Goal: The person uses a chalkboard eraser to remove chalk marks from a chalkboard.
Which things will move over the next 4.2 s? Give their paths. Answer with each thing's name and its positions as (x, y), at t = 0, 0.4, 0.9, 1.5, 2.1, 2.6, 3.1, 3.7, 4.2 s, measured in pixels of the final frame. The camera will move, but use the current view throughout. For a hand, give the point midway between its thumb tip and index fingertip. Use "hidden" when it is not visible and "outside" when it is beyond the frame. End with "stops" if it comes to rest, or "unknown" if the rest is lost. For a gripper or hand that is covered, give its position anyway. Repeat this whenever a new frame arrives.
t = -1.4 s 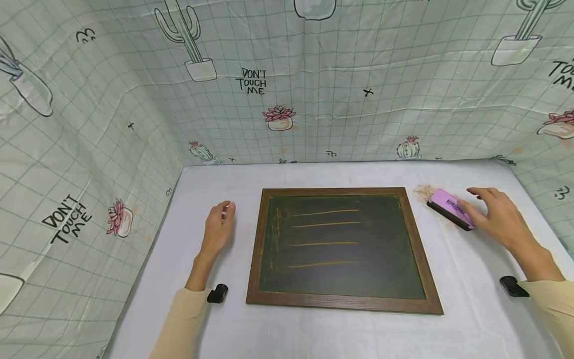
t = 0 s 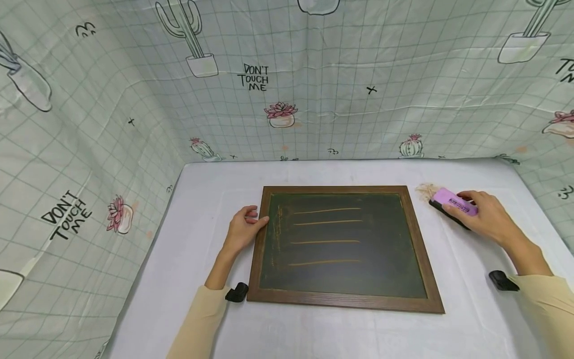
purple chalkboard eraser: (454, 206) (453, 205) (452, 203) (442, 198) (428, 196) (416, 195) (403, 195) (389, 197) (379, 200)
right hand: (452, 201) (449, 205) (450, 205) (441, 200) (427, 199) (415, 198) (400, 198) (385, 199) (376, 202)

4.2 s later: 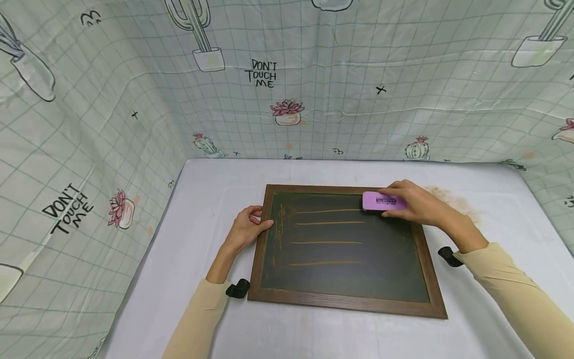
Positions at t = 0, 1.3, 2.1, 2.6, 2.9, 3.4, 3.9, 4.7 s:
purple chalkboard eraser: (385, 202) (370, 203) (358, 204) (350, 205) (344, 205) (333, 206) (322, 206) (316, 206)
right hand: (382, 203) (366, 205) (354, 205) (346, 205) (340, 205) (330, 207) (316, 208) (313, 208)

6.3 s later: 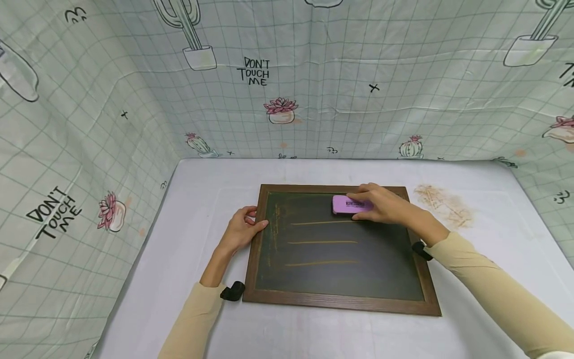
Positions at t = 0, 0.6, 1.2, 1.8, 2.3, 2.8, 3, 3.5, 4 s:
purple chalkboard eraser: (354, 204) (371, 206) (381, 206) (387, 205) (388, 213) (383, 219) (379, 219) (371, 218) (363, 218)
right hand: (351, 206) (368, 207) (379, 208) (384, 207) (385, 217) (379, 221) (376, 221) (366, 220) (359, 220)

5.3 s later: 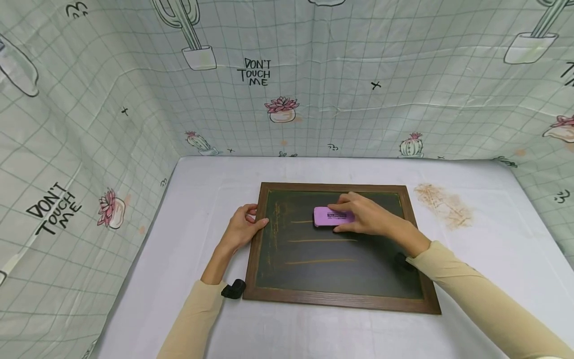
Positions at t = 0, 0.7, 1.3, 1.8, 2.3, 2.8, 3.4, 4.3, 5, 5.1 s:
purple chalkboard eraser: (336, 216) (322, 217) (307, 218) (305, 218) (314, 217) (327, 217) (344, 218) (371, 220) (382, 221) (382, 221)
right hand: (333, 218) (319, 219) (304, 220) (302, 220) (312, 220) (324, 220) (341, 220) (367, 222) (379, 223) (379, 223)

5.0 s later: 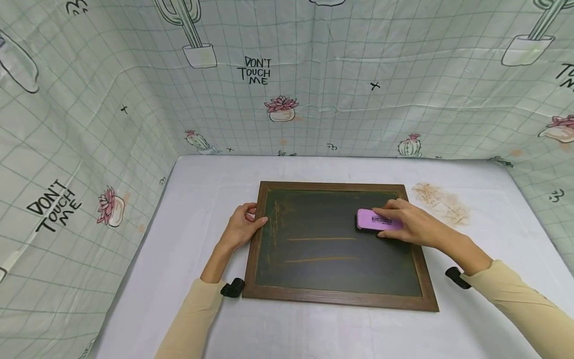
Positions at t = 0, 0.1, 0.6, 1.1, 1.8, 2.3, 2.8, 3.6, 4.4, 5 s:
purple chalkboard eraser: (380, 220) (381, 220) (383, 224) (381, 233) (373, 236) (368, 235) (360, 235) (345, 234) (329, 234) (315, 233)
right hand: (378, 223) (378, 223) (380, 227) (379, 236) (371, 238) (365, 238) (357, 236) (342, 235) (325, 236) (312, 235)

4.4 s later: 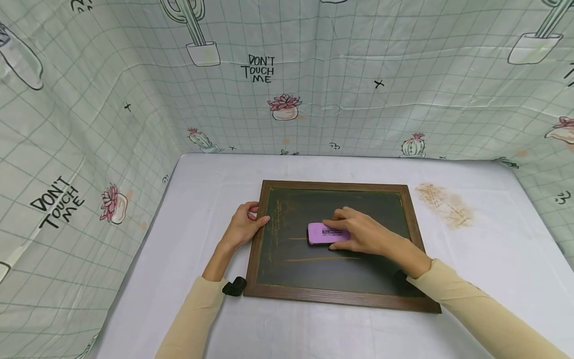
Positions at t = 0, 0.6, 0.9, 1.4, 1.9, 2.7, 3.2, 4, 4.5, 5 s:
purple chalkboard eraser: (331, 233) (317, 233) (309, 233) (305, 233) (315, 232) (337, 234) (349, 234) (375, 237) (382, 238) (390, 251)
right hand: (327, 235) (314, 234) (306, 234) (302, 233) (313, 234) (334, 235) (347, 236) (373, 239) (379, 239) (388, 251)

